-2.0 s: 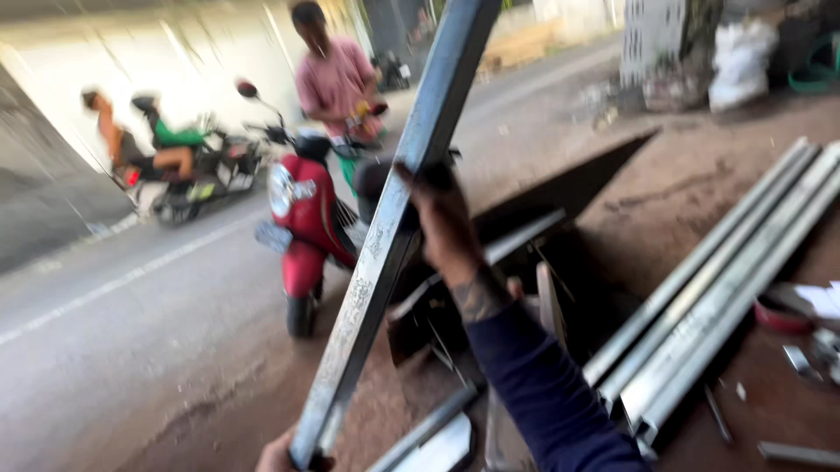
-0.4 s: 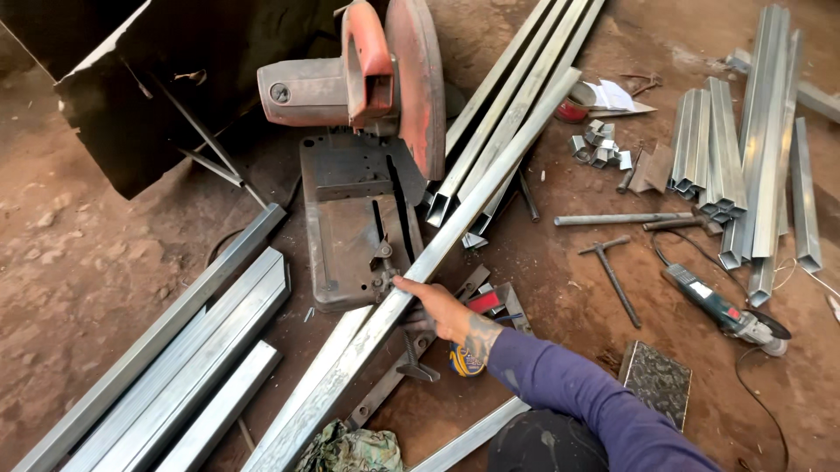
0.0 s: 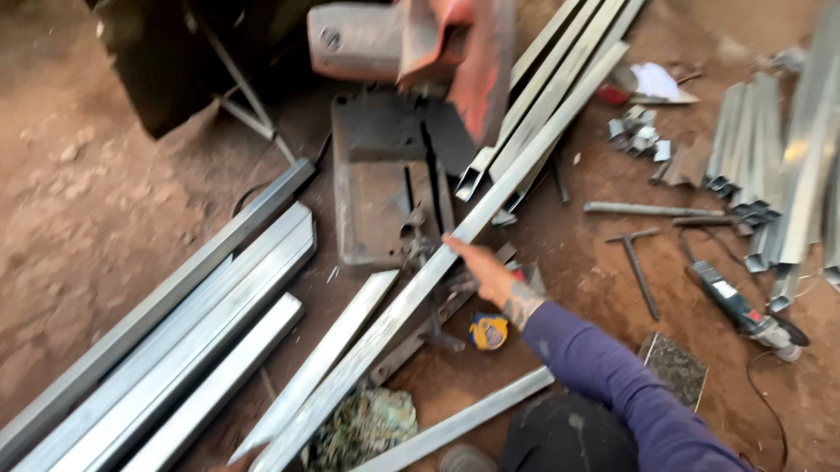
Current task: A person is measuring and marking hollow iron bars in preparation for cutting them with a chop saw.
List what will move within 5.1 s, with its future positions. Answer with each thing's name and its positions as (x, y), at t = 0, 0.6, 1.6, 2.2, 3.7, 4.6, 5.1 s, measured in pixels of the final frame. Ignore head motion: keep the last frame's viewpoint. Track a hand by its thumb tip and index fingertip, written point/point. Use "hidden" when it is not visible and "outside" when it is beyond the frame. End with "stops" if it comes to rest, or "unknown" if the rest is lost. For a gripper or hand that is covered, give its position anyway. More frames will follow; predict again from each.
long galvanized hollow bar: (430, 273) (417, 297) (379, 247) (352, 232) (349, 238) (372, 217) (355, 233)
yellow and blue tape measure: (488, 333) (488, 333) (488, 333) (488, 333) hidden (442, 331) (402, 322)
left hand: outside/(269, 437) (310, 447)/(293, 398) (285, 379)/(268, 339) (275, 321)/(262, 279) (288, 336)/(264, 299) (334, 312)/(305, 283) (385, 307)/(388, 296)
right hand: (443, 234)/(448, 250) (448, 259)/(475, 247) (427, 203)/(442, 198) (423, 172)/(442, 166) (477, 358)/(452, 318) (419, 316)/(415, 309) (418, 294)/(408, 299)

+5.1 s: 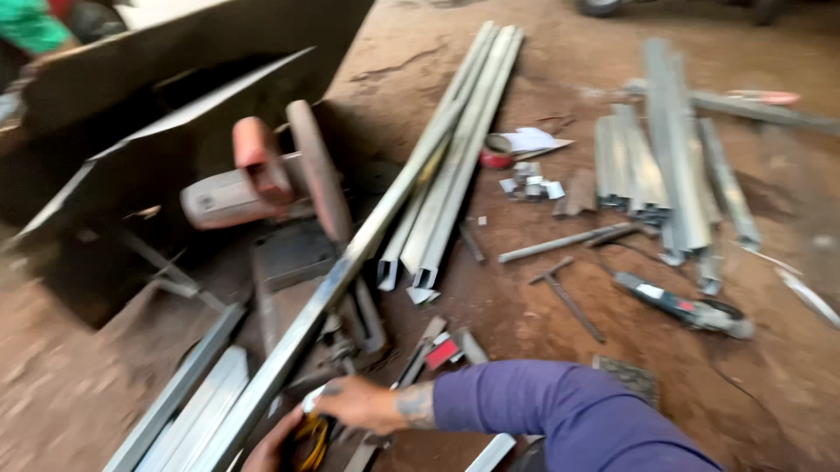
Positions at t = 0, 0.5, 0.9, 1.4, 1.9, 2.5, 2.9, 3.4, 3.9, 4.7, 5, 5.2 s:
yellow and blue tape measure: (310, 438) (328, 465) (331, 421) (333, 380) (355, 387) outside outside outside outside outside outside outside
left hand: (302, 429)/(309, 415) (325, 450)/(329, 440) (321, 470)/(321, 454) unknown
right hand: (309, 406)/(309, 413) (325, 456)/(329, 444) (335, 453)/(329, 453) (381, 278)/(383, 271) (350, 381)/(352, 385) (396, 273)/(396, 280) (322, 324)/(335, 328) (305, 333)/(323, 334) (302, 347)/(307, 348) (289, 360)/(313, 331) (287, 357)/(302, 342) (289, 361)/(300, 349)

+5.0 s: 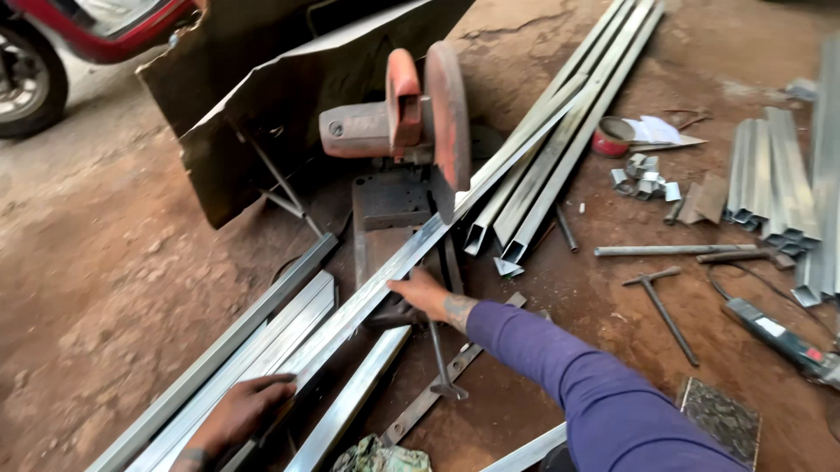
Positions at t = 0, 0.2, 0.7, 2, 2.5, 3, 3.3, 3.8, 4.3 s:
long galvanized hollow bar: (367, 295) (367, 295) (367, 295) (367, 301) (363, 302) (360, 308) (357, 312) (362, 307) (368, 301)
yellow and blue tape measure: (282, 397) (284, 405) (288, 400) (273, 385) (275, 389) (277, 391) (298, 363) (302, 358) (354, 310)
left hand: (294, 386)/(300, 380) (296, 388)/(306, 385) (303, 386)/(305, 381) (291, 383)/(281, 363) (294, 387)/(283, 367) (296, 392)/(287, 363) (301, 389)/(289, 361) (300, 394)/(289, 364) (350, 343)/(342, 315)
right hand: (389, 279)/(400, 271) (389, 284)/(397, 277) (389, 287)/(400, 282) (391, 305)/(397, 286) (412, 327)/(414, 309) (421, 338)/(419, 319) (424, 342)/(422, 324) (425, 347)/(421, 331) (448, 348)/(442, 327)

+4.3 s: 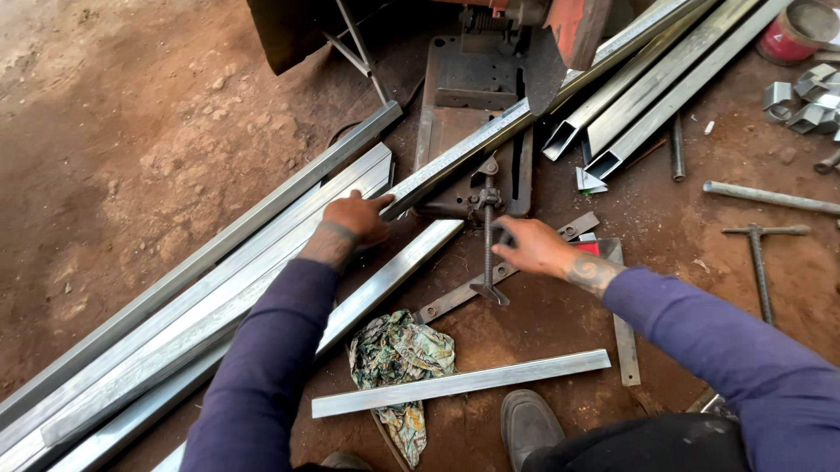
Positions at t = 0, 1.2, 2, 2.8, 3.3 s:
long galvanized hollow bar: (420, 186) (420, 175) (441, 165) (437, 169) (426, 169)
yellow and blue tape measure: (403, 193) (408, 181) (363, 243) (397, 193) (389, 194)
marker pen with white end: hidden hidden (514, 271) (517, 258) (515, 251)
left hand: (393, 226)/(390, 196) (383, 224)/(379, 199) (391, 232)/(391, 196) (379, 233)/(384, 197) (369, 234)/(375, 197)
right hand: (494, 256)/(493, 232) (550, 260)/(546, 249) (535, 263)/(525, 259) (539, 257)/(531, 247) (540, 251)/(531, 241)

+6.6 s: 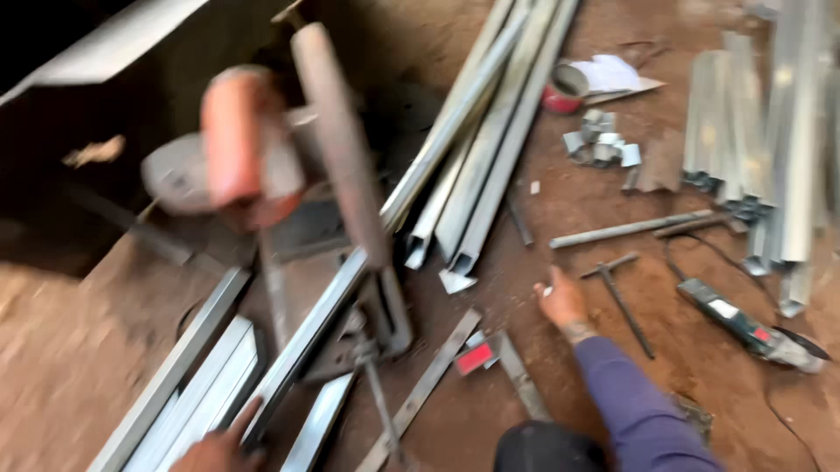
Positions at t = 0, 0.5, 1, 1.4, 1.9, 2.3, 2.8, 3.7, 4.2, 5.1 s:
long galvanized hollow bar: (302, 341) (269, 365) (266, 378) (231, 439) (220, 457) (214, 460) stops
yellow and blue tape measure: (269, 387) (263, 370) (250, 386) (213, 452) (226, 444) (217, 452) (211, 461) (212, 459) stops
marker pen with white end: (549, 287) (381, 347) (314, 307) (284, 361) (227, 393) (238, 393) (229, 414) (229, 408) (232, 407) (226, 410)
left hand: outside/(248, 418) (261, 437)/(256, 381) (240, 455)/(245, 393) outside/(197, 467) outside/(210, 464) outside/(206, 465) outside/(204, 464) outside/(203, 466) outside/(208, 469) outside/(207, 468)
right hand: (537, 284)/(552, 264) (365, 338)/(358, 324) (325, 326)/(306, 309) (298, 386)/(272, 363) (198, 400)/(204, 399) (209, 414)/(210, 409) (220, 436)/(213, 433) (221, 431)/(221, 429) (220, 431)/(224, 427) (209, 437)/(210, 434)

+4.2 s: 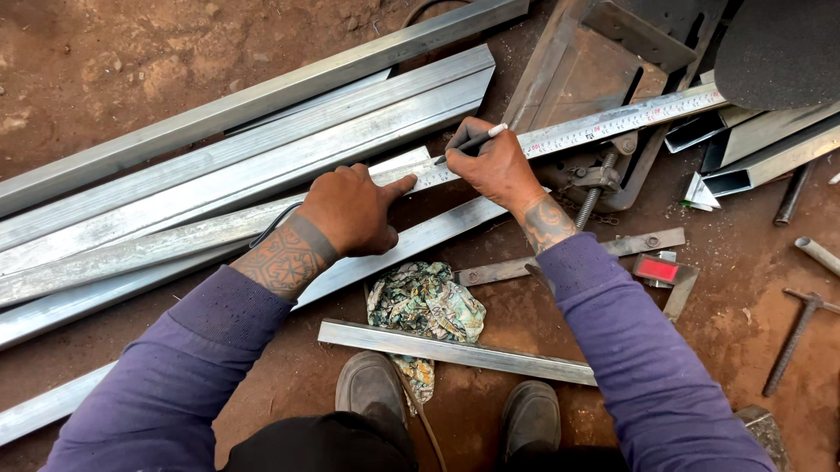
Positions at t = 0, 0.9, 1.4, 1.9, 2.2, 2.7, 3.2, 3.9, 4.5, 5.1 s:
yellow and blue tape measure: (430, 172) (434, 171) (447, 170) (450, 166) (447, 165) (441, 166) (440, 166) (442, 165) (449, 162) (449, 161)
marker pen with white end: (474, 142) (481, 138) (600, 197) (605, 211) (593, 214) (511, 166) (502, 156) (502, 154) (530, 150) (538, 144)
right hand: (448, 153)/(450, 154) (448, 150)/(448, 148) (575, 174)/(567, 164) (591, 186)/(576, 177) (577, 191)/(570, 182) (486, 175)/(486, 155) (483, 168)/(480, 164) (486, 163)/(483, 163) (510, 158)/(509, 156) (517, 154)/(522, 154)

